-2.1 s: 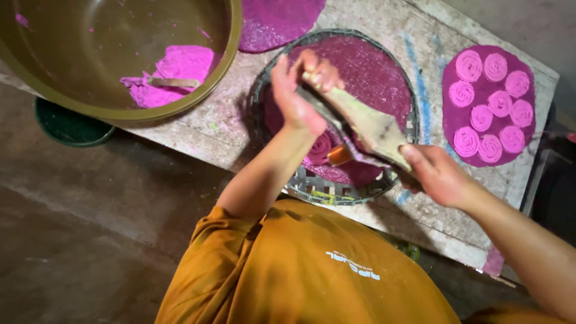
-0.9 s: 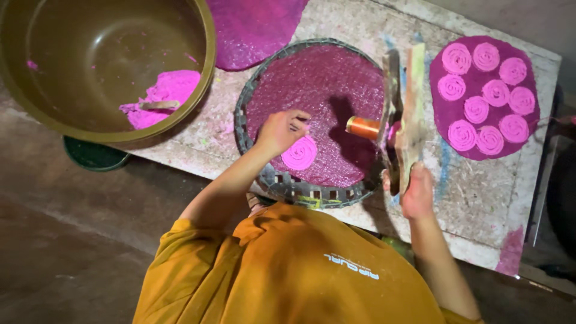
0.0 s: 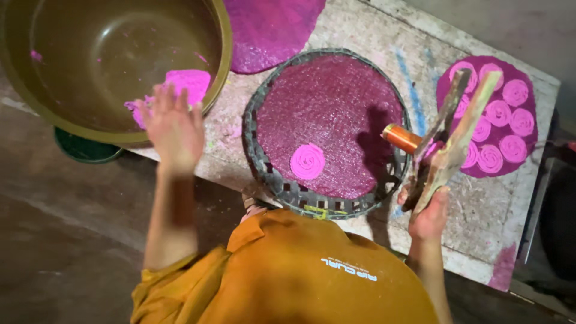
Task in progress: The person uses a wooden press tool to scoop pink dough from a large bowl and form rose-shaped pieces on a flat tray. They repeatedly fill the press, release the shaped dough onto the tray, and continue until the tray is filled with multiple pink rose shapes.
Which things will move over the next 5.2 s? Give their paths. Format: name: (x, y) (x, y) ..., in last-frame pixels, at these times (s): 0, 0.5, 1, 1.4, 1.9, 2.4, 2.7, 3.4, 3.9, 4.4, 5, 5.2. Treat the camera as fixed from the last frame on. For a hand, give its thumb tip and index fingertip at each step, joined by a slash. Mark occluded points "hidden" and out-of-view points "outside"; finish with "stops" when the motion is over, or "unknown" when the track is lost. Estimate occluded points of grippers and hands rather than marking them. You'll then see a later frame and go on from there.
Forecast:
wooden dough press with copper nozzle: (439, 151) (413, 138) (412, 153) (366, 131) (232, 265) (82, 128) (50, 60) (30, 67) (4, 48) (80, 64) (76, 59) (38, 46)
wooden spatula: (171, 106) (171, 106) (171, 106) (171, 106) (171, 106) hidden hidden hidden (185, 112) (141, 89) (128, 87) (139, 59)
left hand: (196, 102)/(184, 89) (283, 161)/(296, 144) (300, 147)/(313, 130) (303, 150)/(311, 110) (214, 266)/(235, 243) (60, 159)/(93, 150) (73, 96)/(76, 81) (2, 61)/(17, 41) (29, 56)/outside (90, 80)/(87, 55) (72, 63)/(74, 36) (52, 57)/(26, 20)
right hand: (451, 190)/(419, 173) (419, 175)/(394, 156) (414, 195)/(388, 179) (372, 183)/(370, 163) (259, 285)/(279, 250) (154, 76)/(138, 68) (148, 93)/(150, 75) (144, 77)/(166, 82) (165, 95)/(169, 93) (93, 82)/(102, 70) (55, 75)/(32, 54) (95, 58)/(65, 29)

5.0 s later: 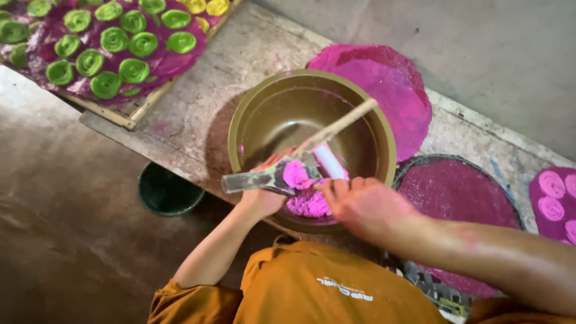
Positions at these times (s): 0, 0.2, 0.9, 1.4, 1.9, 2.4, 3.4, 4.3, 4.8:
wooden dough press with copper nozzle: (297, 164) (276, 152) (271, 132) (275, 120) (364, 170) (455, 301) (552, 261) (496, 245) (475, 229)
wooden spatula: (320, 186) (343, 169) (305, 150) (309, 166) (301, 177) (294, 186) stops
round woven tray with purple liner: (455, 229) (455, 229) (455, 229) (455, 229) (455, 229) (455, 229) (448, 223) (455, 218) (455, 218)
left hand: (296, 167)/(299, 146) (284, 161)/(274, 132) (283, 141)/(266, 113) (284, 140)/(276, 117) (339, 211)/(348, 206) (428, 284)/(433, 268) (404, 184)/(407, 163) (460, 175)/(488, 166) (438, 159)/(457, 163)
right hand: (343, 196)/(324, 177) (406, 199)/(380, 172) (336, 182)/(323, 152) (326, 185)/(321, 164) (429, 206)/(444, 153) outside outside/(520, 281) (525, 278)/(470, 282) (505, 265)/(471, 281)

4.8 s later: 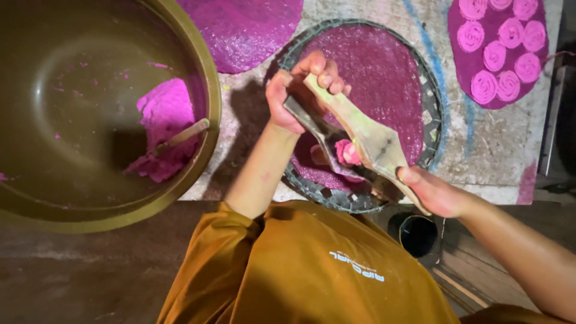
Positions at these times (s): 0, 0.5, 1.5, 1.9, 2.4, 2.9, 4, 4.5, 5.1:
wooden dough press with copper nozzle: (364, 148) (368, 145) (408, 126) (440, 117) (368, 153) (351, 140) (354, 141) (435, 140) (356, 136)
small pink dough piece: hidden (313, 148) (320, 147) (278, 139) hidden hidden hidden hidden hidden
left hand: (284, 77)/(314, 72) (282, 59)/(308, 63) (329, 153)/(327, 122) (273, 147)/(283, 138) (276, 98)/(316, 56) (276, 71)/(298, 71) (256, 61)/(285, 63) (345, 10)/(396, 35) (232, 29)/(283, 46)
right hand: (408, 171)/(382, 186) (412, 172)/(386, 193) (446, 164)/(408, 149) (479, 160)/(435, 150) (414, 168)/(373, 177) (386, 161)/(374, 182) (393, 164)/(377, 188) (482, 179)/(436, 178) (408, 162)/(376, 160)

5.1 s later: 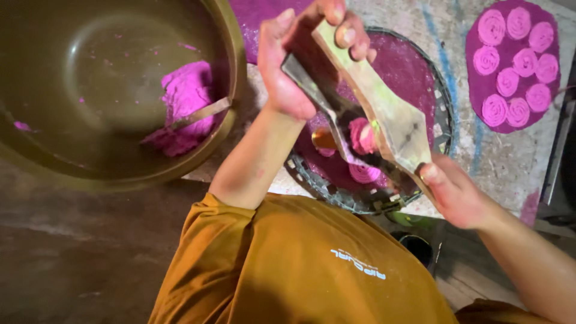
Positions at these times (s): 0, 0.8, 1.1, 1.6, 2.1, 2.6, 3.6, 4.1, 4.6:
wooden dough press with copper nozzle: (383, 133) (434, 155) (424, 137) (386, 130) (412, 184) (446, 152) (368, 165) (440, 199) (439, 183)
left hand: (287, 12)/(331, 33) (376, 39)/(415, 60) (366, 9)/(402, 34) outside/(336, 22) (337, 71)/(374, 97) (398, 30)/(437, 54) (274, 59)/(313, 74) (399, 89)/(432, 111) (392, 131)/(396, 135)
right hand: (428, 167)/(394, 165) (470, 194)/(432, 199) (454, 174)/(421, 168) (424, 164)/(391, 144) (455, 211)/(419, 222) (471, 187)/(439, 192) (403, 185)/(375, 189) (476, 230)/(433, 236) (473, 230)/(429, 211)

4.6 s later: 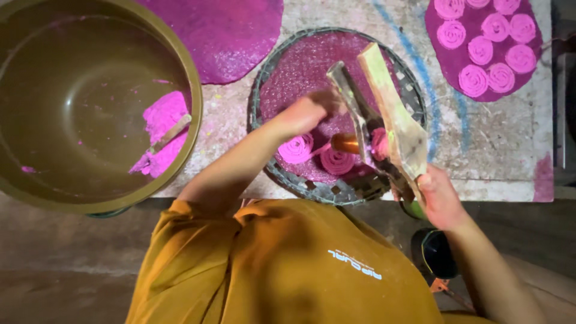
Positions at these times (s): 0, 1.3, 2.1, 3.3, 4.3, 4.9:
wooden dough press with copper nozzle: (392, 142) (432, 139) (425, 121) (371, 108) (291, 96) (286, 96)
left hand: (339, 105)/(347, 108) (303, 123)/(308, 111) (258, 122)/(272, 101) (267, 131)/(246, 110) (193, 38)/(219, 51) (175, 26)/(209, 41)
right hand: (428, 178)/(395, 174) (440, 178)/(402, 165) (435, 164)/(401, 151) (402, 138)/(366, 146) (323, 109)/(328, 112) (322, 109)/(324, 110)

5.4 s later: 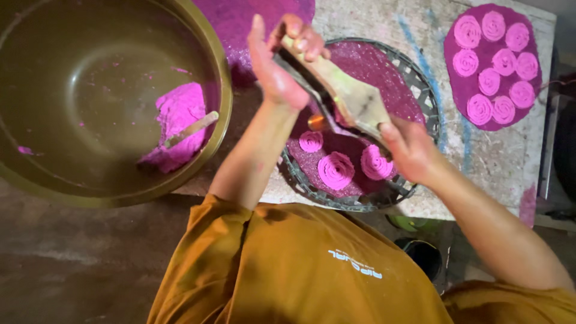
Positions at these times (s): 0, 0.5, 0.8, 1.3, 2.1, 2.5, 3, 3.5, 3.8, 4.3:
wooden dough press with copper nozzle: (353, 106) (375, 120) (353, 102) (391, 127) (404, 153) (411, 139) (408, 116) (433, 144) (450, 156) (459, 158)
left hand: (255, 18)/(291, 37) (282, 37)/(313, 56) (255, 8)/(291, 29) (307, 39)/(333, 59) (319, 75)/(341, 75) (352, 141)/(367, 128) (349, 128)/(349, 122) (315, 130)/(319, 127) (311, 138)/(317, 137) (307, 141)/(317, 137)
right hand: (384, 124)/(376, 119) (409, 137)/(405, 159) (384, 119)/(373, 114) (424, 142)/(416, 163) (448, 182)/(411, 181) (443, 166)/(415, 162) (431, 146)/(409, 143) (448, 181)/(414, 170) (460, 191)/(429, 177) (466, 193)/(427, 182)

